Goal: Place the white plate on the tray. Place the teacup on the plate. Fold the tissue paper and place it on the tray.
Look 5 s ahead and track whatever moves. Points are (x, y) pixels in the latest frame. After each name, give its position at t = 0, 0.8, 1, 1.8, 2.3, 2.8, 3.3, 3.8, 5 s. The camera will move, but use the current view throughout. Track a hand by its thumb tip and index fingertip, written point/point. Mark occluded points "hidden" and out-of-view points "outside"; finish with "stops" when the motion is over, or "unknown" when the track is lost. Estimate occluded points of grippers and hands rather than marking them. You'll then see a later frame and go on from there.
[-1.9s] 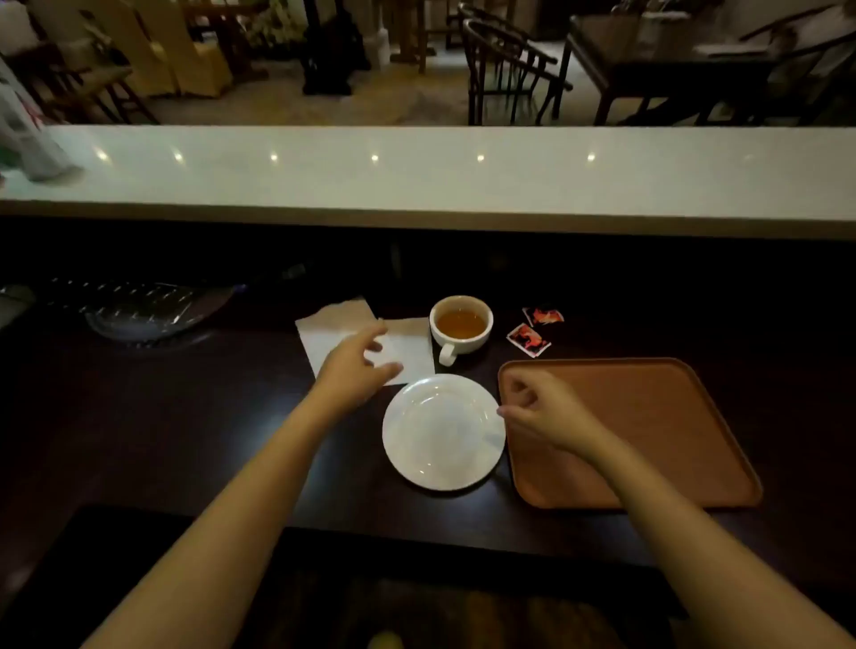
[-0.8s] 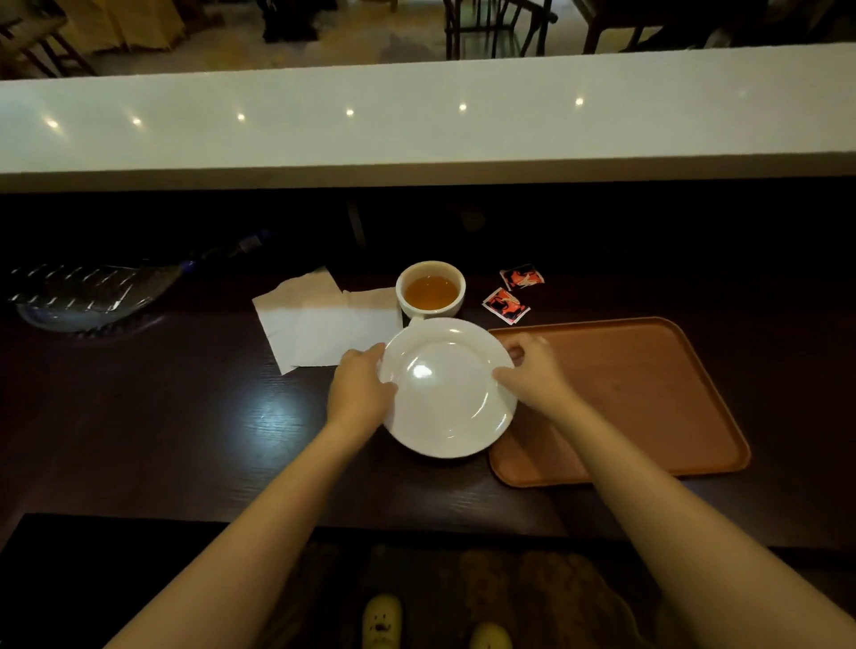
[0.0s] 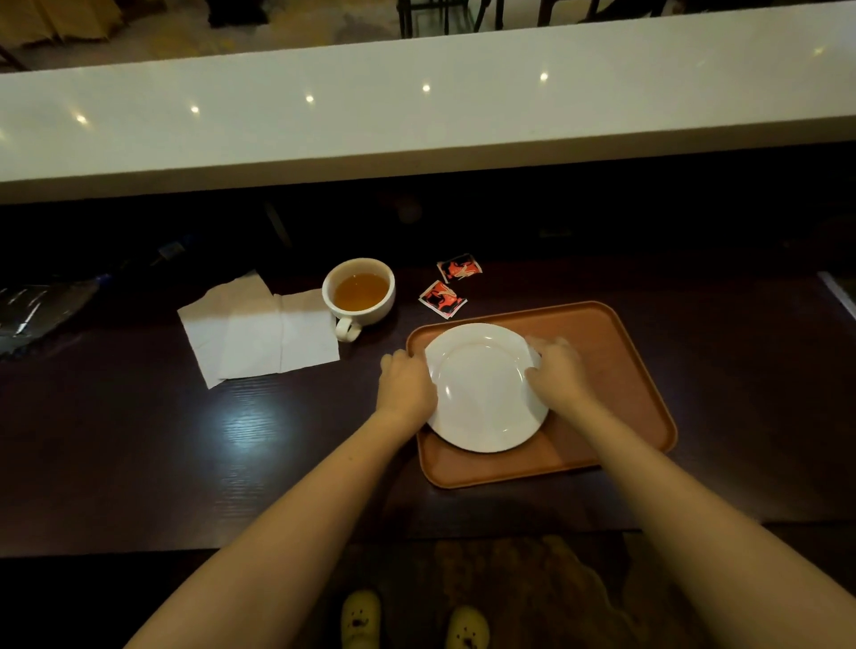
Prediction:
white teacup: (358, 294) (358, 294) (358, 294) (359, 292) (376, 297) (463, 332) (487, 363) (485, 367) (476, 384)
white tissue paper: (284, 332) (284, 332) (284, 332) (284, 332) (284, 332) (284, 332) (284, 332) (284, 332) (270, 313)
left hand: (426, 376)/(420, 357) (437, 388)/(417, 349) (439, 390)/(418, 345) (343, 326)/(346, 265) (353, 334)/(359, 278) (430, 372)/(440, 302) (454, 396)/(468, 335) (459, 398)/(465, 337) (297, 344)/(297, 344)
right hand: (538, 371)/(531, 352) (534, 371)/(531, 347) (533, 369)/(532, 340) (365, 321)/(380, 266) (380, 331)/(398, 265) (460, 374)/(488, 307) (483, 409)/(516, 338) (481, 416)/(517, 340) (334, 317)/(304, 310)

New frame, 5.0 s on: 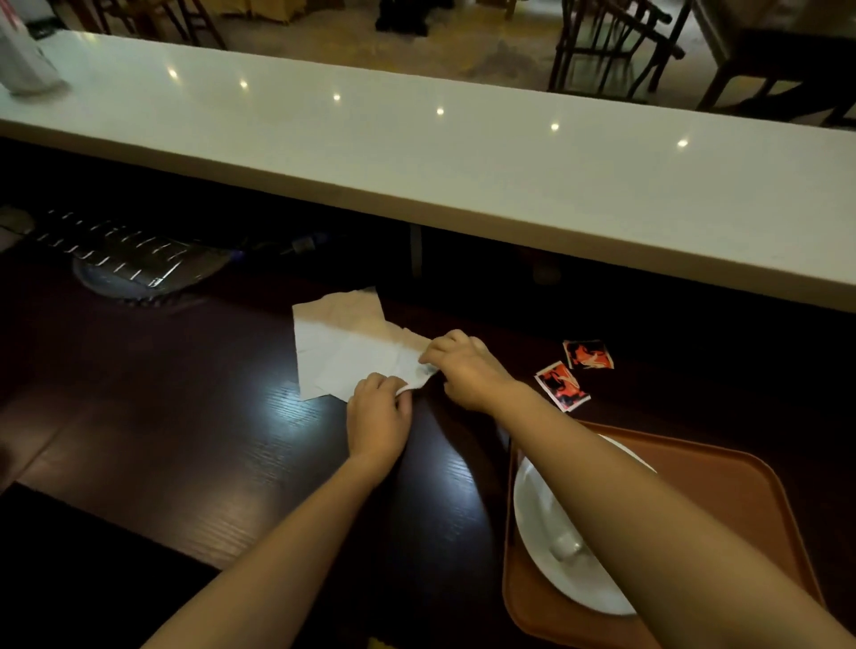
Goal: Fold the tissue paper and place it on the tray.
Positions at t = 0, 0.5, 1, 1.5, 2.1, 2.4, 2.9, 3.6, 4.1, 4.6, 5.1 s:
white tissue paper: (395, 356) (370, 366) (376, 359) (415, 370) (643, 430) (771, 536) (725, 533) (725, 512) stops
white tissue paper: (334, 337) (334, 337) (334, 337) (334, 337) (334, 337) (334, 337) (334, 337) (334, 337) (334, 337) (343, 327) (344, 315)
left hand: (403, 388)/(400, 386) (338, 364)/(326, 348) (371, 395)/(365, 399) (379, 344)/(389, 349) (601, 435)/(620, 423) (762, 606)/(772, 585) (746, 618)/(740, 599) (569, 408)/(570, 385) (353, 386)/(342, 353) (329, 347)/(332, 350) (312, 301)/(311, 284)
right hand: (449, 373)/(419, 353) (403, 343)/(387, 328) (418, 372)/(406, 364) (446, 338)/(448, 333) (692, 377)/(697, 370) (789, 462)/(791, 458) (735, 476)/(725, 464) (597, 393)/(588, 363) (407, 370)/(402, 345) (358, 354)/(364, 348) (362, 309)/(358, 300)

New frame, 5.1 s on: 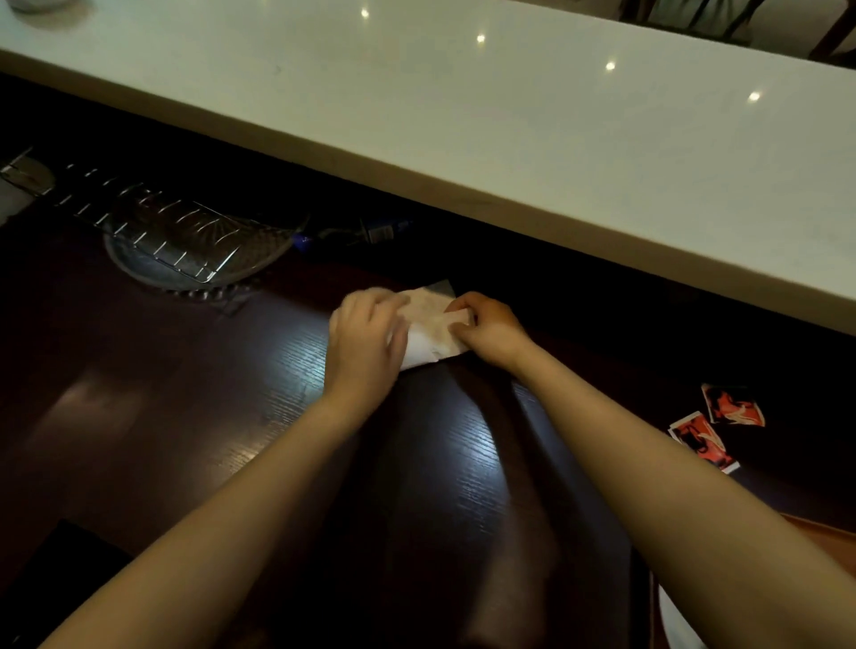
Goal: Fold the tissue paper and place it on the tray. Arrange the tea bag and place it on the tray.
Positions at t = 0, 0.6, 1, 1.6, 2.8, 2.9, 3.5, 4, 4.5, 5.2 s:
white tissue paper: (425, 325) (431, 341) (426, 362) (436, 363) outside outside outside stops
red and black tea bag packets: (705, 440) (705, 440) (705, 440) (705, 440) (705, 440) (705, 440) (705, 440) (705, 440) (707, 445) (747, 415)
left hand: (404, 323)/(402, 299) (408, 363)/(392, 313) (406, 405)/(402, 344) (418, 379)/(414, 375) outside outside outside outside (704, 442)/(702, 404) (716, 401)/(717, 383)
right hand: (454, 326)/(447, 312) (448, 320)/(459, 295) (460, 355)/(467, 316) (444, 393)/(437, 350) outside outside outside (845, 495)/(832, 466) (716, 453)/(721, 428) (750, 442)/(758, 397)

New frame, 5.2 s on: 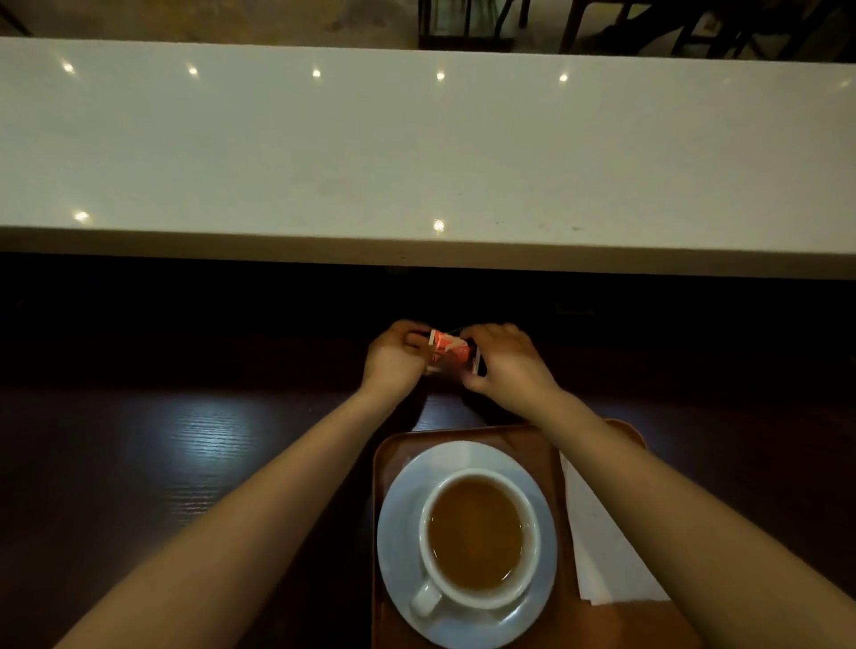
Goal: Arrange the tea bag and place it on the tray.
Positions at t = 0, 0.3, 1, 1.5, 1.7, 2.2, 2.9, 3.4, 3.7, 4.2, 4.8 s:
red and black tea bag packets: (451, 352) (449, 348) (512, 347) (679, 462) (708, 523) (671, 620) outside (681, 648) (681, 648) (681, 648) (666, 635)
left hand: (422, 349)/(425, 333) (437, 353)/(431, 328) (488, 347)/(494, 315) (658, 481)/(661, 397) (683, 543)/(693, 460) (653, 638)/(645, 560) outside/(636, 596) (637, 581)/(605, 541) (643, 572)/(610, 527) (651, 617)/(633, 577) (646, 621)/(626, 575)
right hand: (459, 374)/(462, 333) (458, 359)/(450, 324) (520, 370)/(515, 308) (677, 488)/(668, 407) (707, 546)/(691, 464) (675, 639)/(652, 557) outside/(644, 576) (629, 534)/(614, 483) (631, 517)/(612, 468) (628, 511)/(612, 463) (649, 609)/(638, 566)

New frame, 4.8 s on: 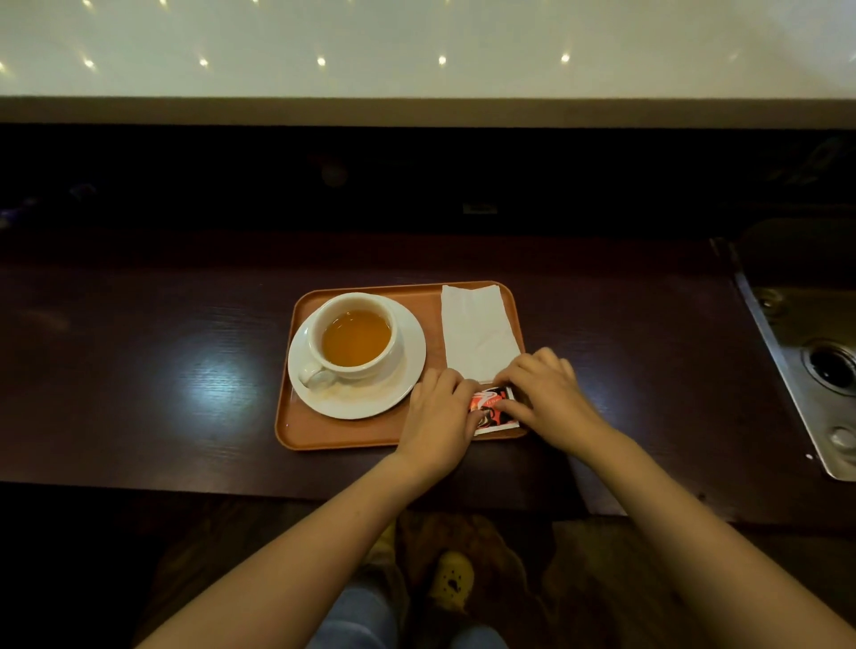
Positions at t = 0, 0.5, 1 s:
left hand: (483, 402)/(477, 379) (318, 401)/(293, 366) (307, 382)/(297, 348)
right hand: (491, 401)/(490, 377) (429, 333)/(422, 303) (406, 347)/(394, 315)

